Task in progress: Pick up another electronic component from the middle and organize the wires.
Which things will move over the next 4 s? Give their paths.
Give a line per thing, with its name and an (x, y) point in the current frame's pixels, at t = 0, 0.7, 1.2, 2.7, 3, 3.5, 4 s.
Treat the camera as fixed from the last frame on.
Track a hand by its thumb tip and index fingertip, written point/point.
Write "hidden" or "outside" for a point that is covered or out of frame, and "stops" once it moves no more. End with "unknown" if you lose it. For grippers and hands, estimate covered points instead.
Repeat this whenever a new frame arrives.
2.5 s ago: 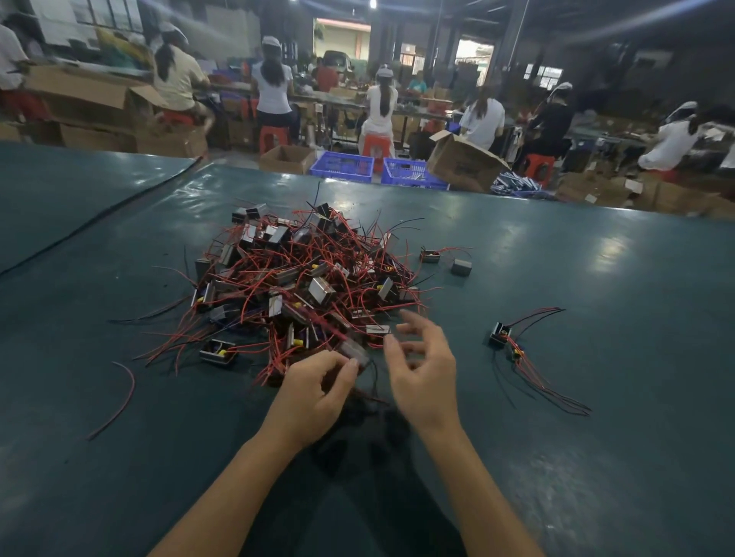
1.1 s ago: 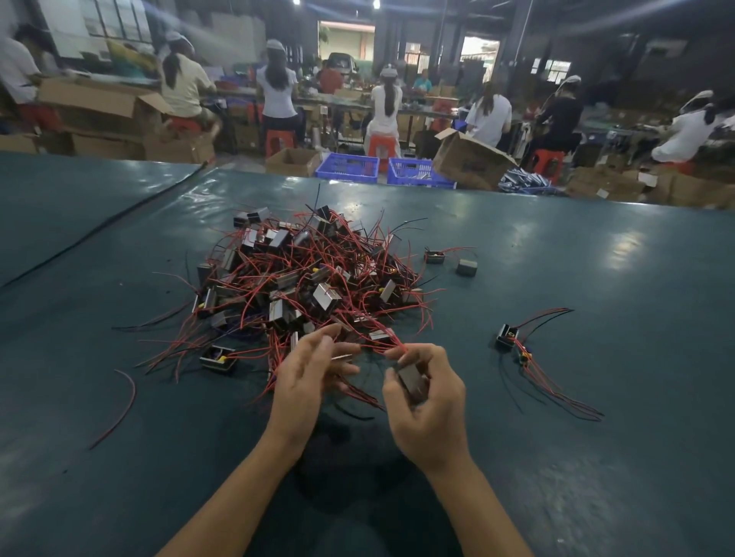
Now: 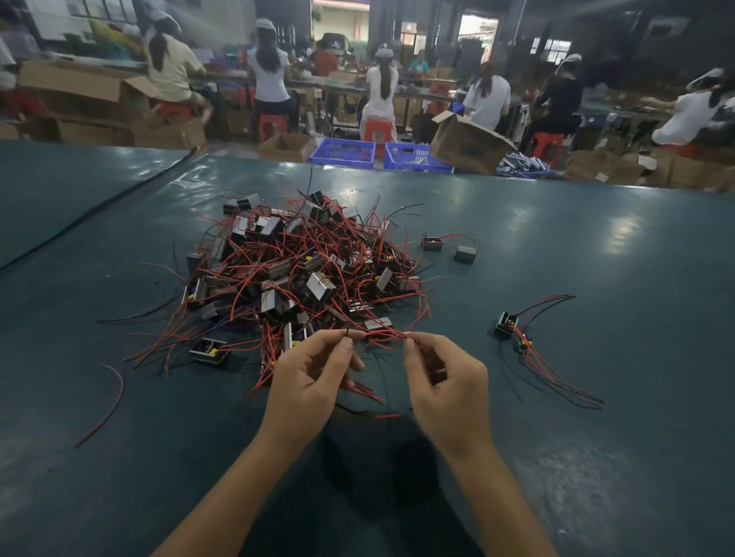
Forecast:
black box component with red and black wires: (434, 370) (403, 368) (411, 364) (386, 407) hidden hidden hidden
left hand: (346, 341)/(364, 339) (358, 356)/(366, 342) (385, 388)/(378, 333) (355, 349)/(362, 341) (336, 334)/(352, 339) (354, 347)/(366, 338) (367, 354)/(376, 359)
right hand: (406, 341)/(401, 340) (441, 333)/(442, 332) (458, 331)/(457, 337) (361, 402)/(366, 395) (385, 362)/(373, 355) (397, 352)/(390, 357) (385, 353)/(382, 363)

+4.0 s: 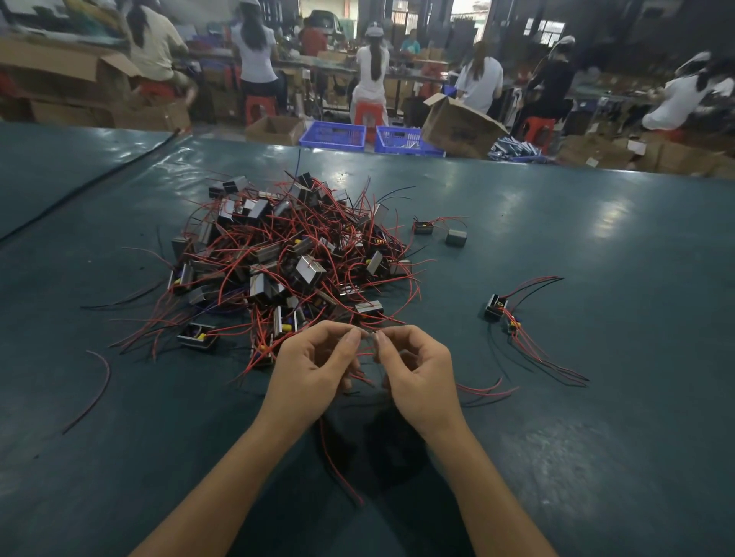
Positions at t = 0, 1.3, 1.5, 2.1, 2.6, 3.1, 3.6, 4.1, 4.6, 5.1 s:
black box component with red and black wires: hidden hidden hidden (336, 399) (345, 399) (348, 401) (367, 399) (362, 405) stops
left hand: (357, 334)/(366, 339) (366, 338)/(366, 341) (371, 342)/(366, 348) (355, 333)/(349, 349) (349, 327)/(349, 354) (355, 343)/(352, 347) (361, 332)/(361, 354) (349, 341)/(345, 350) (359, 342)/(357, 336) (351, 340)/(347, 351)
right hand: (375, 334)/(373, 343) (367, 344)/(365, 346) (371, 336)/(366, 349) (349, 349)/(340, 356) (354, 347)/(349, 356) (359, 347)/(355, 359) (365, 342)/(362, 352) (356, 352)/(356, 359) (363, 343)/(358, 357) (363, 349)/(359, 353)

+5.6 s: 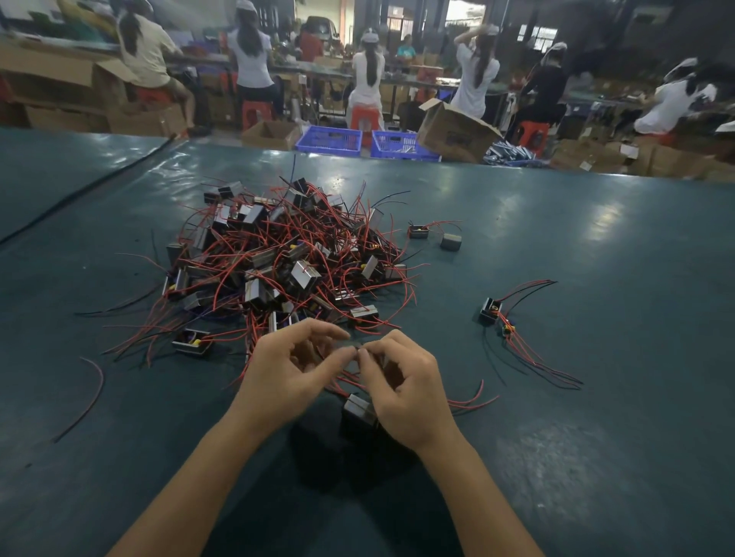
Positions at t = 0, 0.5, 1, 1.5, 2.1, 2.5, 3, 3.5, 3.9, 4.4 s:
black box component with red and black wires: (358, 411) (360, 411) (358, 411) (360, 411) (350, 412) (352, 409) (330, 412) (320, 407) (312, 403) (337, 411)
left hand: (352, 346)/(349, 342) (342, 343)/(342, 365) (356, 352)/(355, 344) (346, 342)/(339, 356) (329, 328)/(324, 354) (366, 352)/(335, 329) (351, 346)/(357, 327) (379, 382)/(388, 377) (384, 408)/(403, 391) (358, 343)/(371, 340)
right hand: (361, 348)/(357, 358) (358, 353)/(356, 353) (361, 351)/(359, 360) (359, 353)/(356, 352) (370, 394)/(357, 380) (379, 356)/(378, 358) (389, 341)/(383, 347) (402, 333)/(397, 339) (418, 326)/(415, 325) (383, 336)/(385, 342)

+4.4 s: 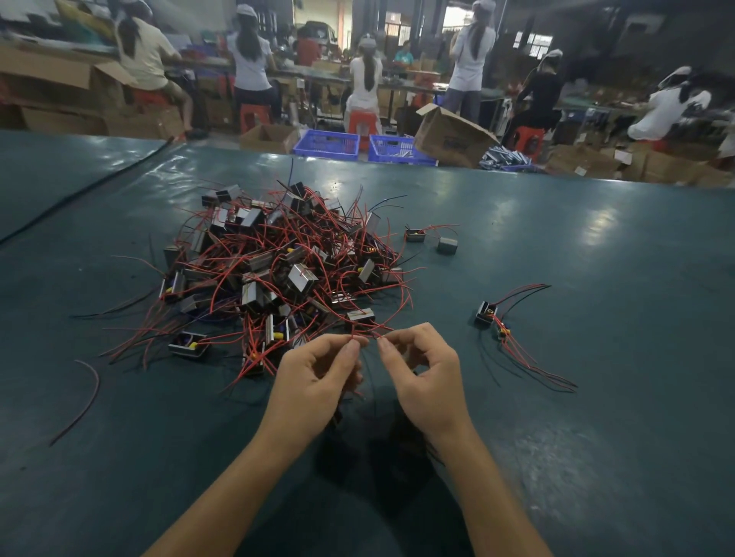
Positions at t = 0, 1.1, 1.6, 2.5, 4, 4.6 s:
black box component with red and black wires: (333, 413) (334, 420) (349, 423) (365, 423) stops
left hand: (354, 346)/(367, 343) (350, 343)/(352, 351) (352, 344)/(354, 340) (354, 354)/(351, 363) (346, 346)/(344, 346) (352, 356)/(352, 351)
right hand: (379, 339)/(381, 344) (352, 351)/(342, 358) (353, 351)/(340, 358) (359, 344)/(349, 357) (358, 350)/(349, 357) (350, 359)/(338, 369)

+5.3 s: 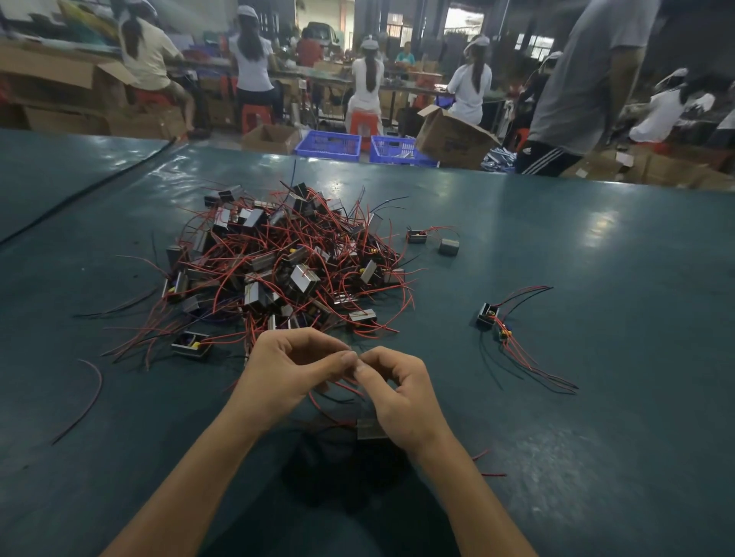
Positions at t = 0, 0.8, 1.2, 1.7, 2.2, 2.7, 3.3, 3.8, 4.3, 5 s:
left hand: (353, 359)/(355, 351) (340, 355)/(344, 340) (350, 351)/(354, 348) (340, 354)/(335, 375) (358, 356)/(362, 346) (338, 347)/(336, 363) (355, 363)/(353, 363) (345, 366)/(342, 371) (340, 347)/(340, 370) (349, 358)/(343, 369)
right hand: (353, 362)/(339, 373) (345, 365)/(337, 373) (355, 355)/(348, 369) (349, 363)/(347, 366) (361, 355)/(357, 372) (350, 356)/(350, 361) (360, 364)/(358, 382) (349, 365)/(353, 377) (355, 352)/(355, 356) (353, 362)/(355, 374)

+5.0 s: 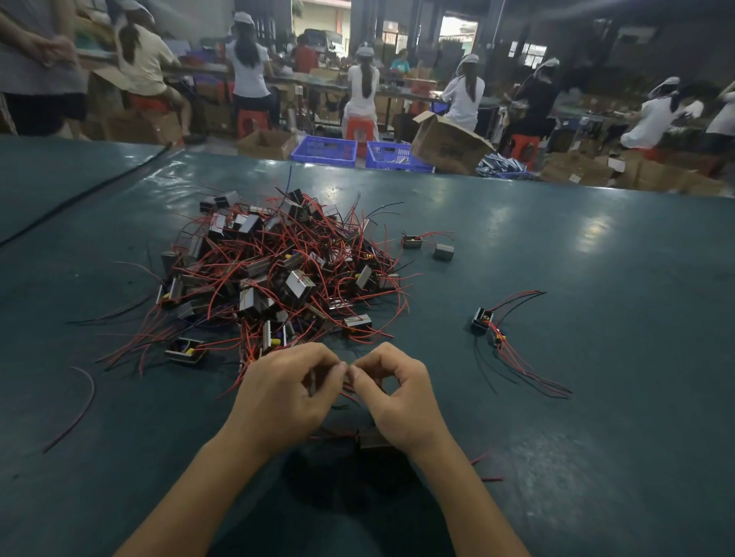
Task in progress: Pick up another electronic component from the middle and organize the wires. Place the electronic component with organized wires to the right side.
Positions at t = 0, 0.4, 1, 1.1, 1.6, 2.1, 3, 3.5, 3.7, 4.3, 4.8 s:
black box component with red and black wires: hidden hidden hidden hidden hidden hidden hidden hidden (398, 378) (459, 350) (494, 345)
black box component with red and black wires: (372, 439) (361, 440) (368, 438) (366, 438) (360, 442) (367, 438) (362, 441) (359, 431) (377, 400) (430, 359) (466, 327)
left hand: (345, 364)/(339, 375) (332, 353)/(336, 369) (345, 365)/(341, 371) (339, 364)/(334, 374) (331, 358)/(332, 376) (344, 363)/(346, 355) (330, 353)/(331, 373) (328, 336)/(328, 360) (284, 310)/(307, 333) (310, 335)/(310, 348) (293, 358)/(276, 327)
right hand: (348, 368)/(351, 379) (344, 360)/(347, 365) (350, 366)/(348, 381) (343, 369)/(345, 379) (346, 357)/(350, 365) (352, 360)/(352, 374) (348, 358)/(349, 361) (346, 370)/(352, 379) (390, 338)/(389, 364) (484, 312)/(459, 329) (494, 328)/(488, 310)

